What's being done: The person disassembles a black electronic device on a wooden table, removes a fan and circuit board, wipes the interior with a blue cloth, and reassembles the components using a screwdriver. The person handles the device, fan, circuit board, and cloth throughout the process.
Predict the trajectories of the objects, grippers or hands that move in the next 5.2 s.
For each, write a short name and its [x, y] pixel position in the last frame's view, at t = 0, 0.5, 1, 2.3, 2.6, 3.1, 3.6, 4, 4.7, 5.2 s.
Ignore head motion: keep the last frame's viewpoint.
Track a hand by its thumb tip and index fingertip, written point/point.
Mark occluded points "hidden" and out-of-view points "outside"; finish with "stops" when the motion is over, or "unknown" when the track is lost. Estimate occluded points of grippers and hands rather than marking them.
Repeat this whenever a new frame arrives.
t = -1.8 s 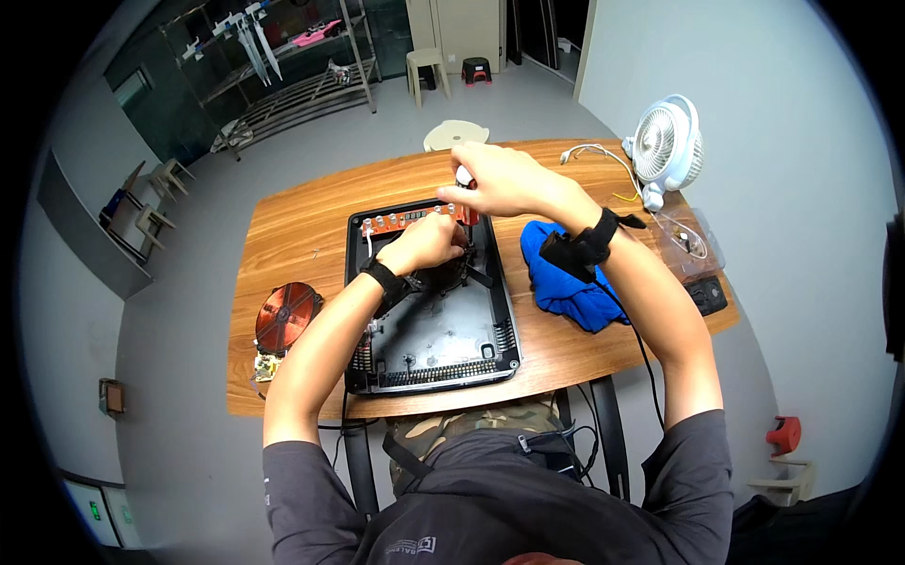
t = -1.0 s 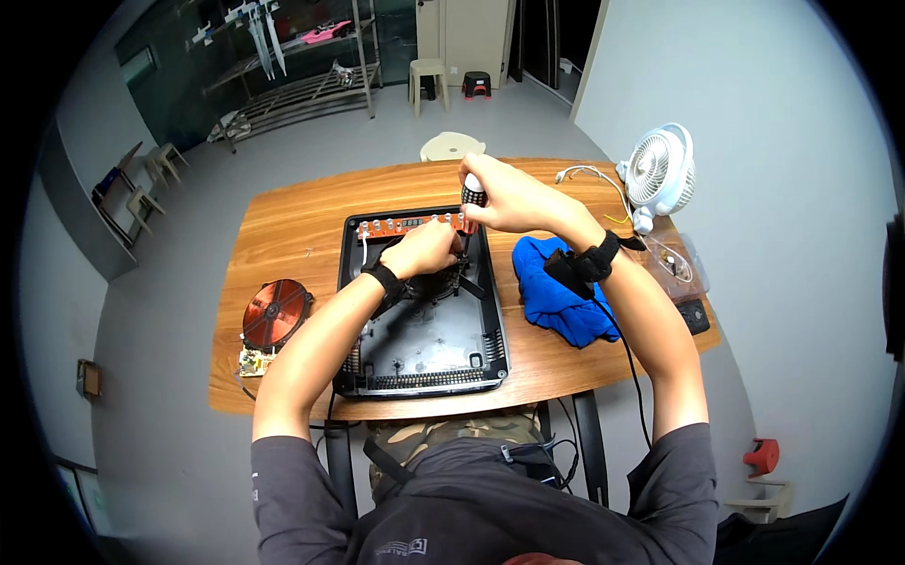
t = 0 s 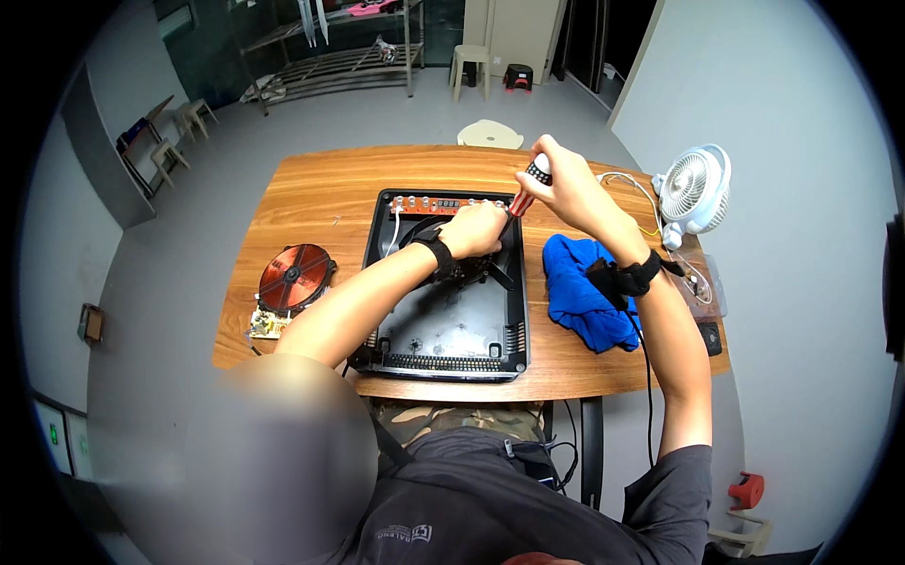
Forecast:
red and white handled screwdriver: [525, 198] [534, 189] [476, 191] [426, 188] [425, 189] [424, 194] [426, 194] [418, 186] [412, 199] [408, 201]
left hand: [492, 241]/[490, 233] [425, 209]/[425, 205] [344, 243]/[339, 232] [424, 209]/[432, 198] [422, 208]/[433, 196] [425, 212]/[414, 203] [424, 200]/[425, 191] [428, 213]/[421, 196] [422, 215]/[415, 201] [420, 217]/[418, 202]
right hand: [518, 173]/[537, 159] [527, 167]/[547, 153] [462, 173]/[483, 151] [407, 182]/[426, 155] [406, 185]/[429, 159] [400, 171]/[437, 169] [416, 171]/[433, 167] [402, 177]/[423, 169] [389, 175]/[418, 174] [393, 182]/[410, 172]

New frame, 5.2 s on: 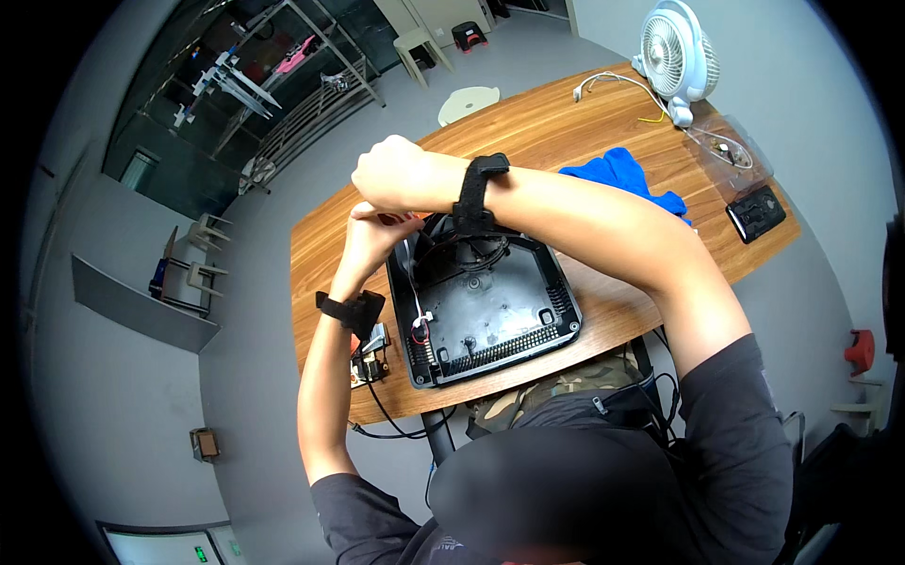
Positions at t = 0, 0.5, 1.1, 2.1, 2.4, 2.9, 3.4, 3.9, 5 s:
red and white handled screwdriver: [397, 218] [397, 219] [396, 221] [389, 219] [399, 218] [410, 223] [403, 219] [390, 222] [379, 213]
left hand: [418, 224]/[410, 211] [412, 226]/[406, 217] [412, 224]/[406, 214] [421, 226]/[412, 219] [414, 246]/[415, 236] [420, 246]/[421, 237] [423, 248]/[423, 240] [427, 224]/[415, 221] [415, 244]/[409, 233]
right hand: [370, 211]/[382, 192] [366, 211]/[387, 194] [360, 215]/[383, 191] [381, 208]/[383, 180] [386, 203]/[384, 179] [388, 213]/[371, 194] [377, 209]/[373, 183] [374, 218]/[391, 184] [368, 189]/[377, 161]

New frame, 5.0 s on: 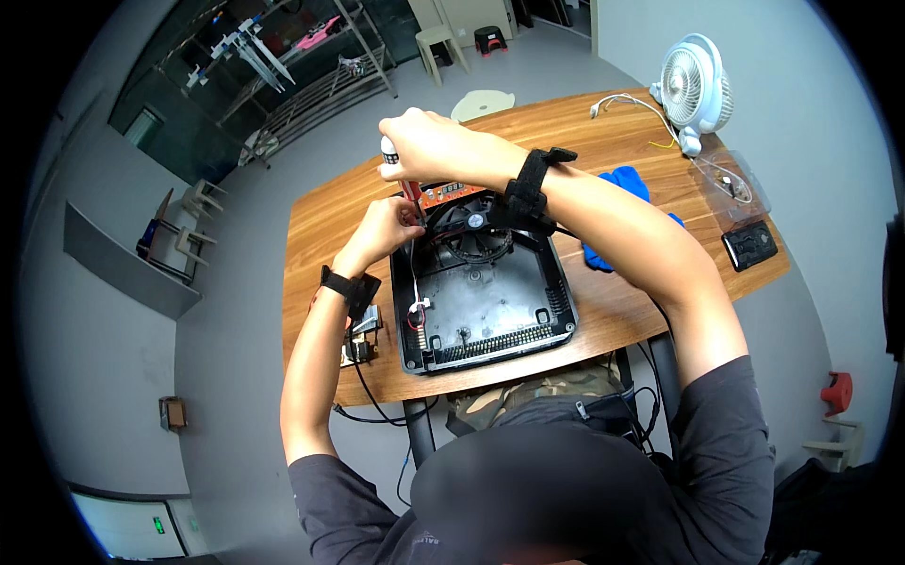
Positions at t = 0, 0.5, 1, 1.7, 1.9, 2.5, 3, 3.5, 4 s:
red and white handled screwdriver: [409, 186] [393, 194] [407, 169] [551, 203] [553, 225] [554, 239] [530, 242] stops
left hand: [420, 231]/[416, 220] [415, 234]/[406, 230] [370, 247]/[369, 248] [381, 267]/[381, 262] [381, 267]/[380, 262] [408, 247]/[402, 237] [445, 239]/[441, 228] [445, 237]/[441, 223] [436, 242]/[426, 227]
right hand: [387, 168]/[399, 143] [374, 171]/[397, 167] [398, 143]/[420, 123] [559, 173]/[583, 174] [558, 198]/[582, 196] [551, 220]/[571, 207] [515, 196]/[522, 179] [497, 229]/[500, 209] [490, 220]/[489, 201]

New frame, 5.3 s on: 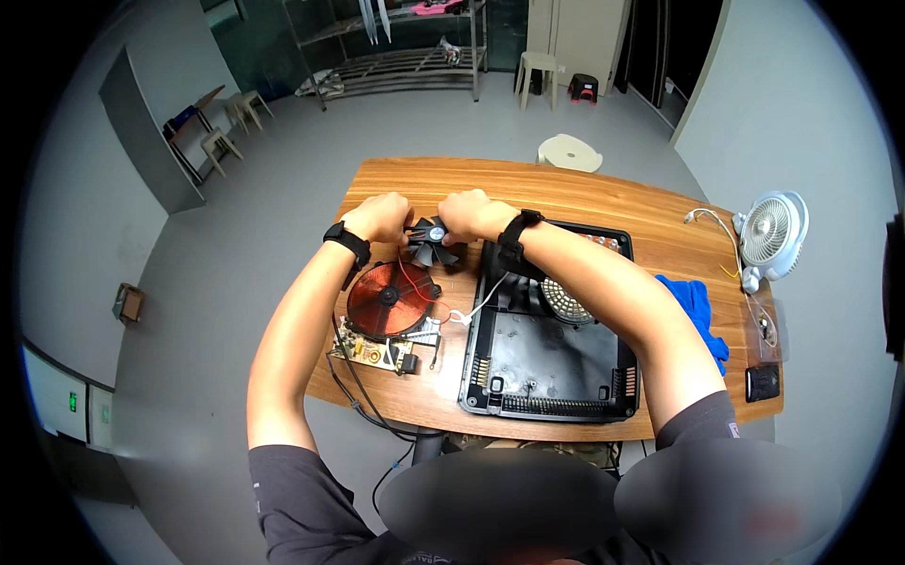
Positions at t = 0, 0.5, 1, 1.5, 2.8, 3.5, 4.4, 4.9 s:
white ribbon cable: [488, 297] [488, 297] [488, 297] [470, 306] [459, 303] [511, 324] [538, 326] [538, 326]
left hand: [400, 241]/[401, 226] [388, 248]/[391, 233] [413, 266]/[418, 254] [432, 301]/[436, 295] [441, 313]/[442, 305] [420, 321]/[425, 313] [502, 296]/[501, 282] [545, 253]/[551, 234]
right hand: [449, 246]/[454, 226] [432, 252]/[437, 234] [459, 274]/[458, 262] [470, 302]/[473, 295] [467, 301]/[466, 297] [502, 316]/[499, 310] [630, 300]/[637, 294] [618, 300]/[630, 292]

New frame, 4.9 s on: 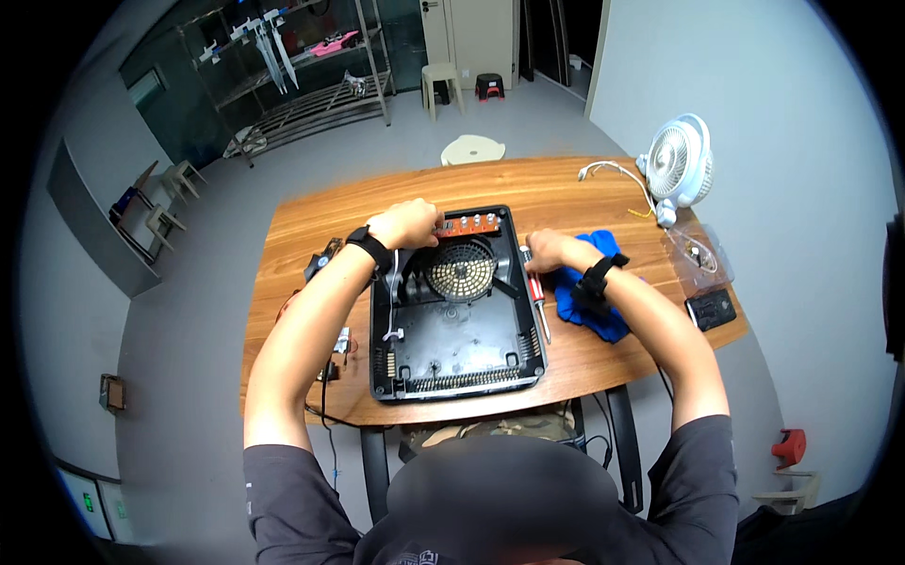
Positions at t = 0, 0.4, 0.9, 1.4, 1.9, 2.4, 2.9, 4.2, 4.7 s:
red and white handled screwdriver: [536, 287] [555, 270] [514, 170] [506, 182] [500, 185] stops
left hand: [432, 244]/[436, 226] [467, 236]/[473, 220] [463, 236]/[467, 225] stops
right hand: [525, 271]/[538, 260] [542, 245]/[553, 232] [509, 147]/[525, 134] [498, 168]/[512, 152] [492, 171]/[506, 154] unknown

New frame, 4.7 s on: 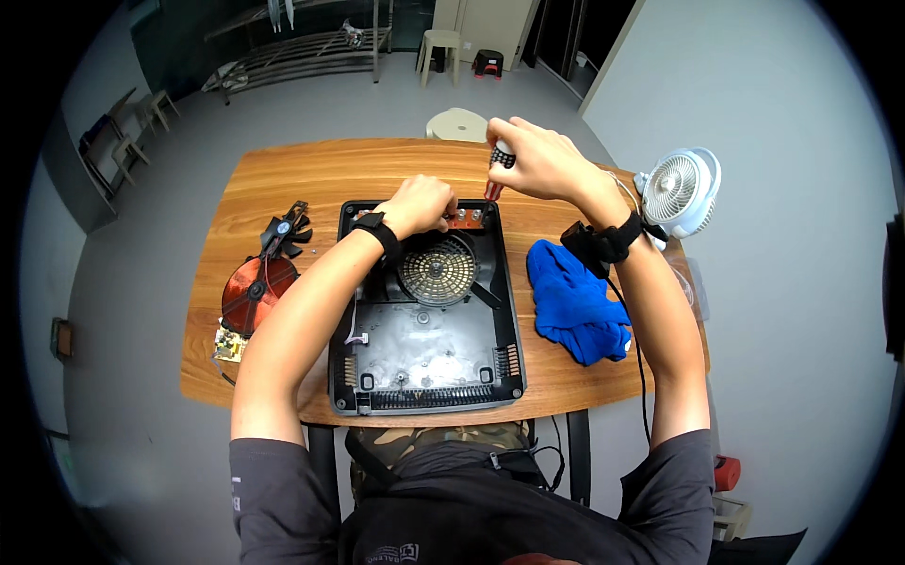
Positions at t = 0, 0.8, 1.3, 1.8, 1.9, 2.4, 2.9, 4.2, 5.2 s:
red and white handled screwdriver: [495, 181] [499, 186] [495, 186] [500, 185] [497, 184] [498, 188] [507, 182] [505, 186] [468, 173]
left hand: [441, 226]/[447, 211] [440, 228]/[447, 213] [438, 229]/[444, 213] [441, 229]/[447, 213] [440, 229]/[447, 213] [440, 228]/[446, 213] [444, 228]/[450, 211] [437, 228]/[443, 211] [421, 219]/[419, 214]
right hand: [483, 159]/[506, 147] [496, 160]/[496, 152] [493, 162]/[491, 142] [492, 161]/[502, 143] [493, 161]/[502, 140] [481, 161]/[491, 165] [506, 165]/[515, 150] [500, 170]/[513, 163] [468, 146]/[481, 143]

